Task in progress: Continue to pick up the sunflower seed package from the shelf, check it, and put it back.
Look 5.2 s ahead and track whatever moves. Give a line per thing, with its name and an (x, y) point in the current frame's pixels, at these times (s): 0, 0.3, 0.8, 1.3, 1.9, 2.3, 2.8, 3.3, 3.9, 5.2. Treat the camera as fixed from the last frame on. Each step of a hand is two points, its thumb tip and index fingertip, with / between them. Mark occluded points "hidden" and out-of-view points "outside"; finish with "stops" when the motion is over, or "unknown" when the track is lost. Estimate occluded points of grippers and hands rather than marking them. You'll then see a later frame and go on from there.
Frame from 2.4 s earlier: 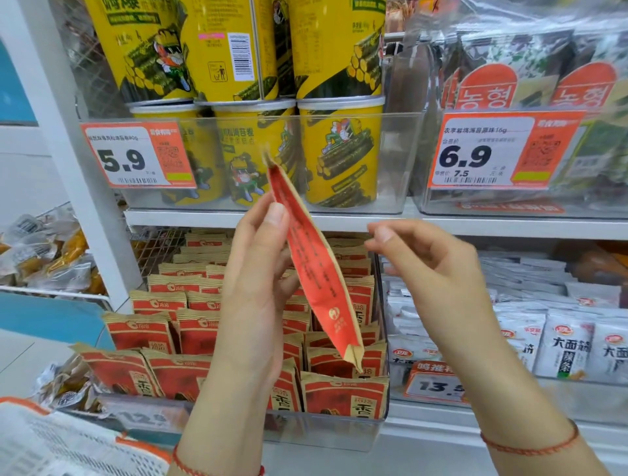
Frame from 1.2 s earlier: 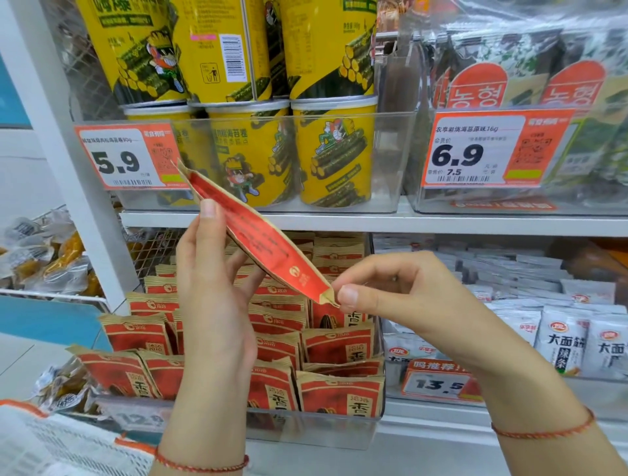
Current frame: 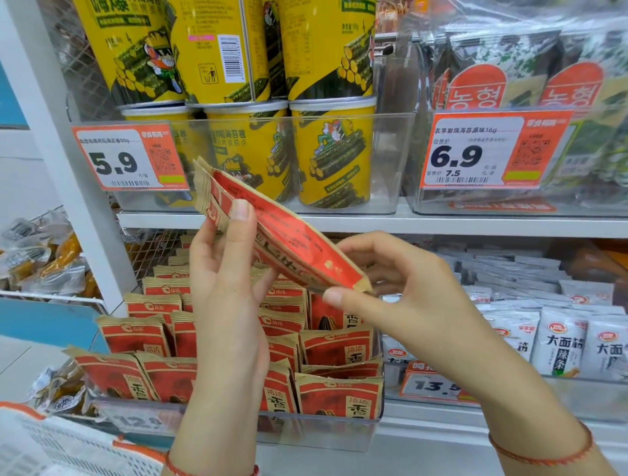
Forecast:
red and tan sunflower seed packet: (280, 236) (306, 227) (310, 228) (329, 243) (325, 258) (340, 290) (332, 313) (336, 323) (343, 339) (343, 339)
red and tan sunflower seed packet: (337, 347) (337, 347) (337, 347) (337, 347) (337, 347) (337, 347) (337, 347) (344, 310) (361, 241) (369, 292)
left hand: (236, 206)/(233, 199) (250, 220)/(264, 197) unknown
right hand: (317, 298)/(321, 258) (378, 246)/(360, 238) (374, 249)/(341, 255) (380, 260)/(350, 256) (365, 265)/(362, 245) (365, 275)/(364, 272) (341, 318)/(346, 314) (364, 260)/(362, 266) (414, 215)/(381, 228) (411, 200)/(392, 222)

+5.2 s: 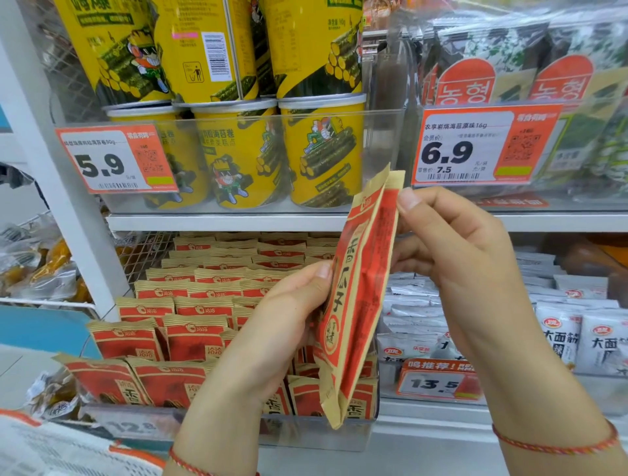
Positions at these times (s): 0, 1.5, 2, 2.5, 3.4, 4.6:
red and tan sunflower seed packet: (358, 292) (287, 218) (301, 256) (352, 286) (270, 234) (299, 263)
left hand: (334, 269)/(350, 259) (261, 219)/(273, 224) (309, 244)/(290, 233) (375, 288)/(355, 269) (270, 225)/(243, 223) (287, 265)/(307, 236)
right hand: (400, 198)/(381, 221) (363, 247)/(353, 276) (351, 269)/(347, 302) (385, 226)/(373, 236) (335, 305)/(331, 315) (358, 254)/(347, 216)

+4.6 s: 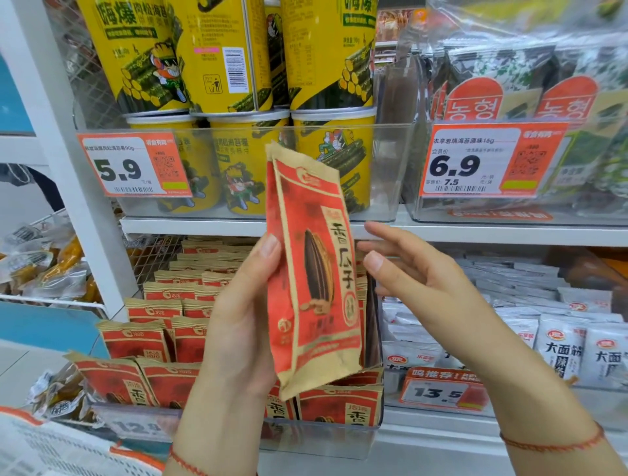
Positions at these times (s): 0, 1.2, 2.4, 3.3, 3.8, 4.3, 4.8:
red and tan sunflower seed packet: (314, 270) (340, 294) (339, 353) stops
red and tan sunflower seed packet: (361, 378) (361, 378) (341, 373) (393, 275) (377, 296) (379, 295) (400, 278)
left hand: (304, 272)/(319, 244) (335, 302)/(334, 267) (321, 284)/(314, 270) (362, 282)/(373, 267) (339, 269)/(356, 263) (342, 268)/(361, 264) (394, 281)/(379, 258)
right hand: (367, 263)/(356, 224) (358, 273)/(363, 278) (354, 359)/(357, 356) (434, 221)/(404, 210) (408, 226)/(395, 227) (394, 223)/(396, 231) (427, 219)/(422, 227)

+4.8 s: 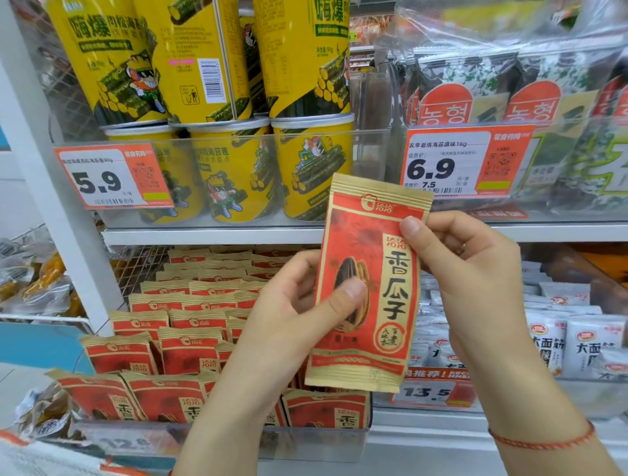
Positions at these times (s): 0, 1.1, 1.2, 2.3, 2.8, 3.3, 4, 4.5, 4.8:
red and tan sunflower seed packet: (368, 285) (358, 258) (353, 251) (240, 239) (270, 238) (246, 241) (260, 239) (222, 234) (292, 245)
left hand: (374, 284)/(360, 262) (349, 294)/(346, 245) (357, 290)/(347, 245) unknown
right hand: (404, 222)/(401, 230) (391, 228)/(391, 187) (396, 223)/(396, 177) (323, 289)/(309, 315) (342, 267)/(331, 287) (327, 266)/(324, 292) (313, 296)/(309, 317) (307, 311)/(304, 316) (369, 256)/(369, 209)

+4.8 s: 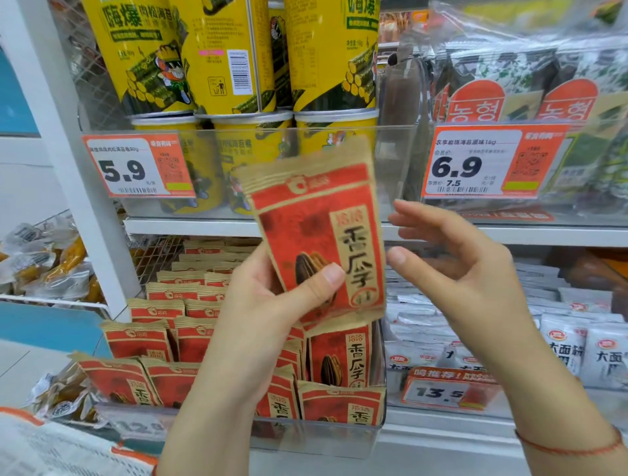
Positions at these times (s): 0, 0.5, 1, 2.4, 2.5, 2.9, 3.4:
red and tan sunflower seed packet: (316, 238) (351, 281) (332, 304) (345, 345) (343, 344) (344, 364) (347, 401)
red and tan sunflower seed packet: (341, 404) (341, 404) (341, 404) (341, 404) (349, 397) (348, 370) (321, 299)
left hand: (340, 271)/(336, 237) (363, 304)/(361, 268) (336, 302)/(328, 276) (369, 340)/(346, 349) (364, 374)/(344, 353) (336, 313)/(321, 328) (281, 240)/(275, 233)
right hand: (393, 252)/(394, 205) (364, 279)/(362, 257) (348, 291)/(342, 285) (345, 318)/(352, 312) (345, 317)/(353, 314) (366, 281)/(369, 300) (338, 319)/(336, 298)

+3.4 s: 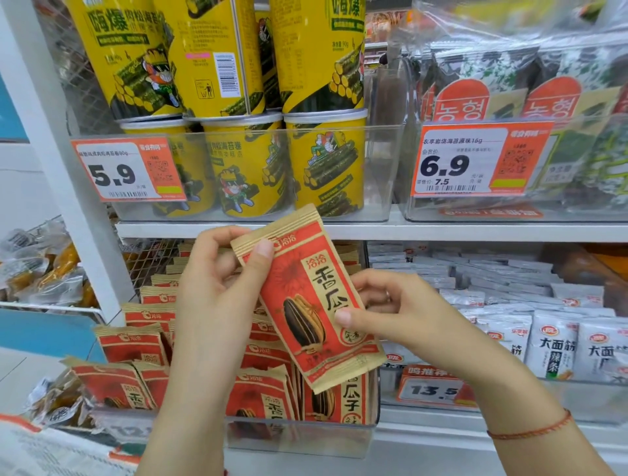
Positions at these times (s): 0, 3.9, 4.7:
red and tan sunflower seed packet: (307, 299) (289, 270) (348, 304)
left hand: (270, 242)/(265, 234) (243, 218)/(236, 205) (348, 253)/(339, 251)
right hand: (329, 320)/(327, 298) (335, 299)/(328, 320) (354, 261)/(359, 267)

